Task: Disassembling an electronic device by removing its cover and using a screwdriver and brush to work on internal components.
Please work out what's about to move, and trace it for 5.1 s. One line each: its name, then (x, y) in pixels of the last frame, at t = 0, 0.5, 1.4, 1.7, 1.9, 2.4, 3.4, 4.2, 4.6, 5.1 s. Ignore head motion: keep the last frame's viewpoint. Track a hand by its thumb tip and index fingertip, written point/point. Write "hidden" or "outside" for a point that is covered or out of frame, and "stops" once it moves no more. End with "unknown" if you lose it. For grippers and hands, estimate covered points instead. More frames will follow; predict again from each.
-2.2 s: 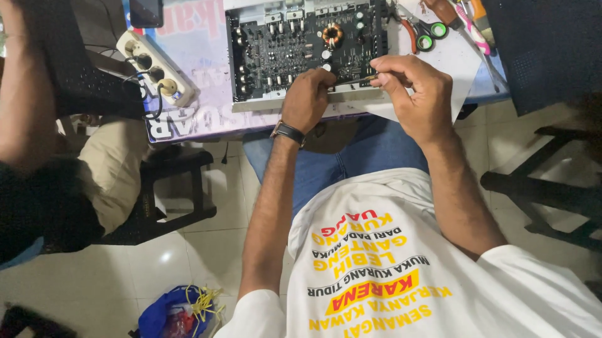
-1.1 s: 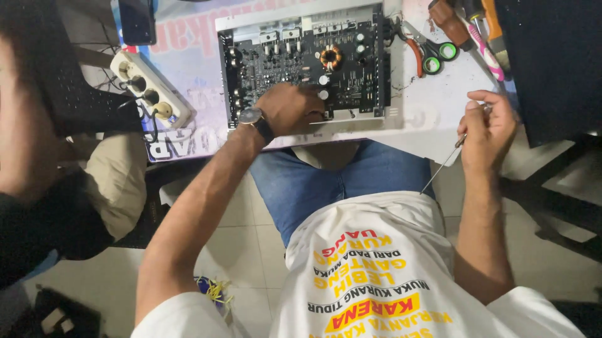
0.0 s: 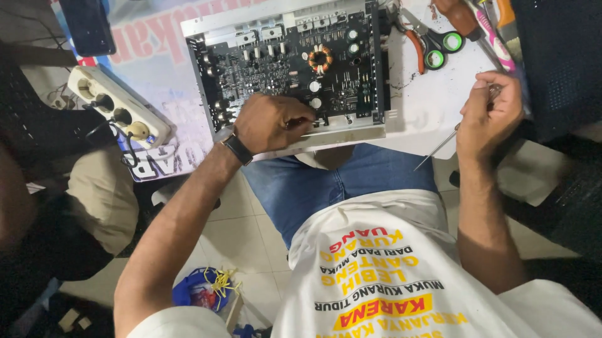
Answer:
thin screwdriver with clear handle: (457, 129) (468, 106) hidden hidden hidden hidden (410, 179) (309, 135) (283, 130) (270, 138)
small black transistor: (311, 123) (311, 158) (344, 198) (452, 119) (453, 103) (433, 92) (428, 89) stops
left hand: (310, 120)/(312, 121) (305, 165)/(306, 166) (334, 205)/(334, 200) (330, 182)/(333, 178) (328, 180)/(330, 176) (326, 176)/(328, 172) (187, 139)/(207, 143) (197, 106)/(201, 121) (195, 106)/(201, 120) (197, 101)/(202, 115)
right hand: (481, 82)/(478, 78) (462, 100)/(456, 93) (345, 199)/(343, 198) (448, 121)/(450, 121) (448, 106)/(448, 104) (435, 102)/(436, 95) (410, 155)/(404, 175) (298, 131)/(308, 130) (272, 127)/(283, 127) (259, 141)/(265, 137)

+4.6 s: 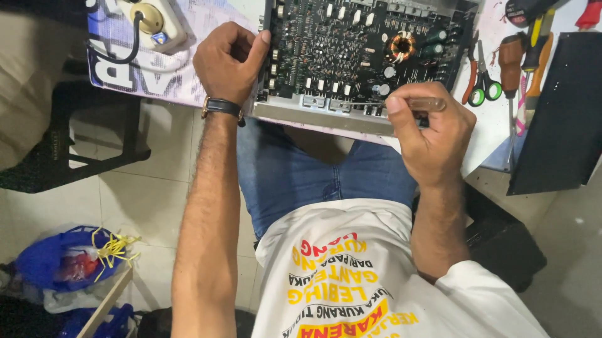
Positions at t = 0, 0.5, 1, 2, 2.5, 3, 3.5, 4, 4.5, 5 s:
thin screwdriver with clear handle: (400, 104) (396, 106) (426, 110) (446, 110) (427, 111) (447, 110) (393, 106) (387, 108) (373, 114) (372, 119)
right hand: (394, 96)/(395, 100) (386, 104)/(386, 103) (424, 104)/(421, 100) (446, 102)/(444, 104) (421, 102)/(423, 105) (448, 99)/(458, 93) (393, 96)/(398, 93) (387, 97)/(391, 94) (366, 114)/(372, 112) (357, 124)/(363, 118)

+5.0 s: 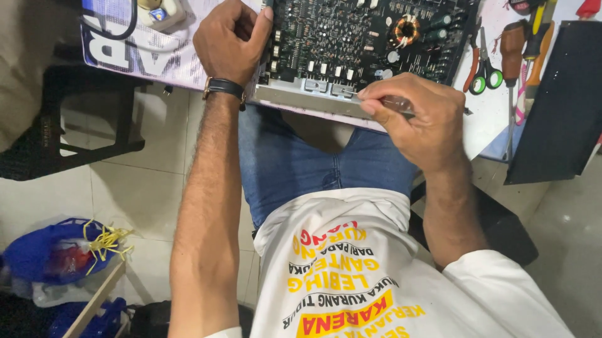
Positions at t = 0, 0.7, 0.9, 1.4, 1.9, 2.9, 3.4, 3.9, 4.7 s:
thin screwdriver with clear handle: (376, 99) (406, 93) (400, 95) (382, 95) (391, 91) (387, 97) (398, 97) (409, 99) (457, 138)
right hand: (361, 103)/(367, 98) (402, 92)/(404, 81) (400, 86)/(423, 87) (390, 101)/(392, 89) (403, 75)/(409, 78) (402, 98)/(381, 77) (414, 90)/(395, 57) (426, 99)/(413, 58) (350, 94)/(352, 85)

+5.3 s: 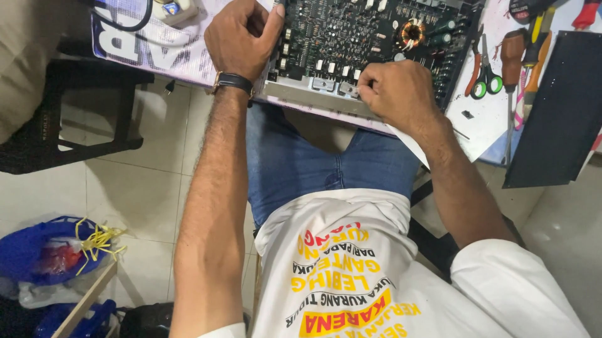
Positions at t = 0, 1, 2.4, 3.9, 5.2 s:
thin screwdriver with clear handle: (456, 131) (450, 76) hidden (544, 167) (331, 73)
small metal clamp plate: (349, 89) (346, 87) (359, 78) (449, 117) (449, 117)
right hand: (361, 83)/(359, 87) (347, 96)/(350, 80) (364, 77)/(366, 76) outside (370, 18)/(349, 34)

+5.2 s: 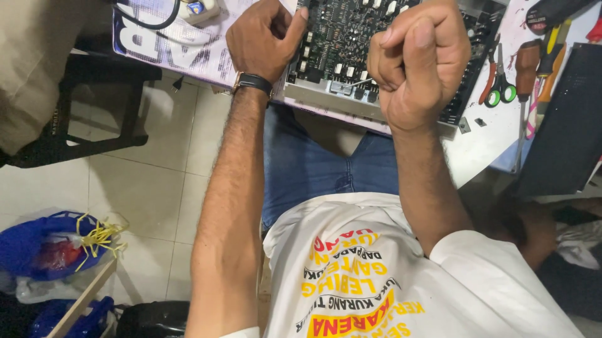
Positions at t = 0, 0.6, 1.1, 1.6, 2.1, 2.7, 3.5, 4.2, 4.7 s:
thin screwdriver with clear handle: (373, 80) (371, 80) (371, 82) (369, 82) (350, 83) hidden hidden hidden (383, 102)
right hand: (423, 27)/(392, 42) (421, 30)/(392, 44) (424, 33)/(395, 48) (422, 32)/(393, 45) (367, 53)/(339, 67) (380, 52)/(369, 113) (349, 71)/(374, 109) (375, 61)/(377, 102) (382, 83)/(382, 74)

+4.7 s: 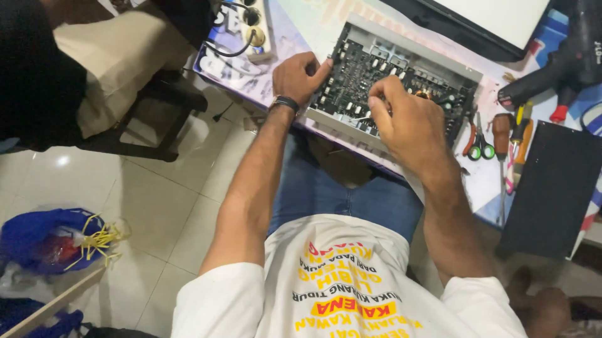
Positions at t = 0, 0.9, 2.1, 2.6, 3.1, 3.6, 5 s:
right hand: (374, 100)/(375, 96) (378, 109)/(375, 97) (389, 101)/(382, 94) (382, 100)/(374, 90) (379, 111)/(371, 74) (378, 104)/(371, 76) (358, 123)/(356, 120)

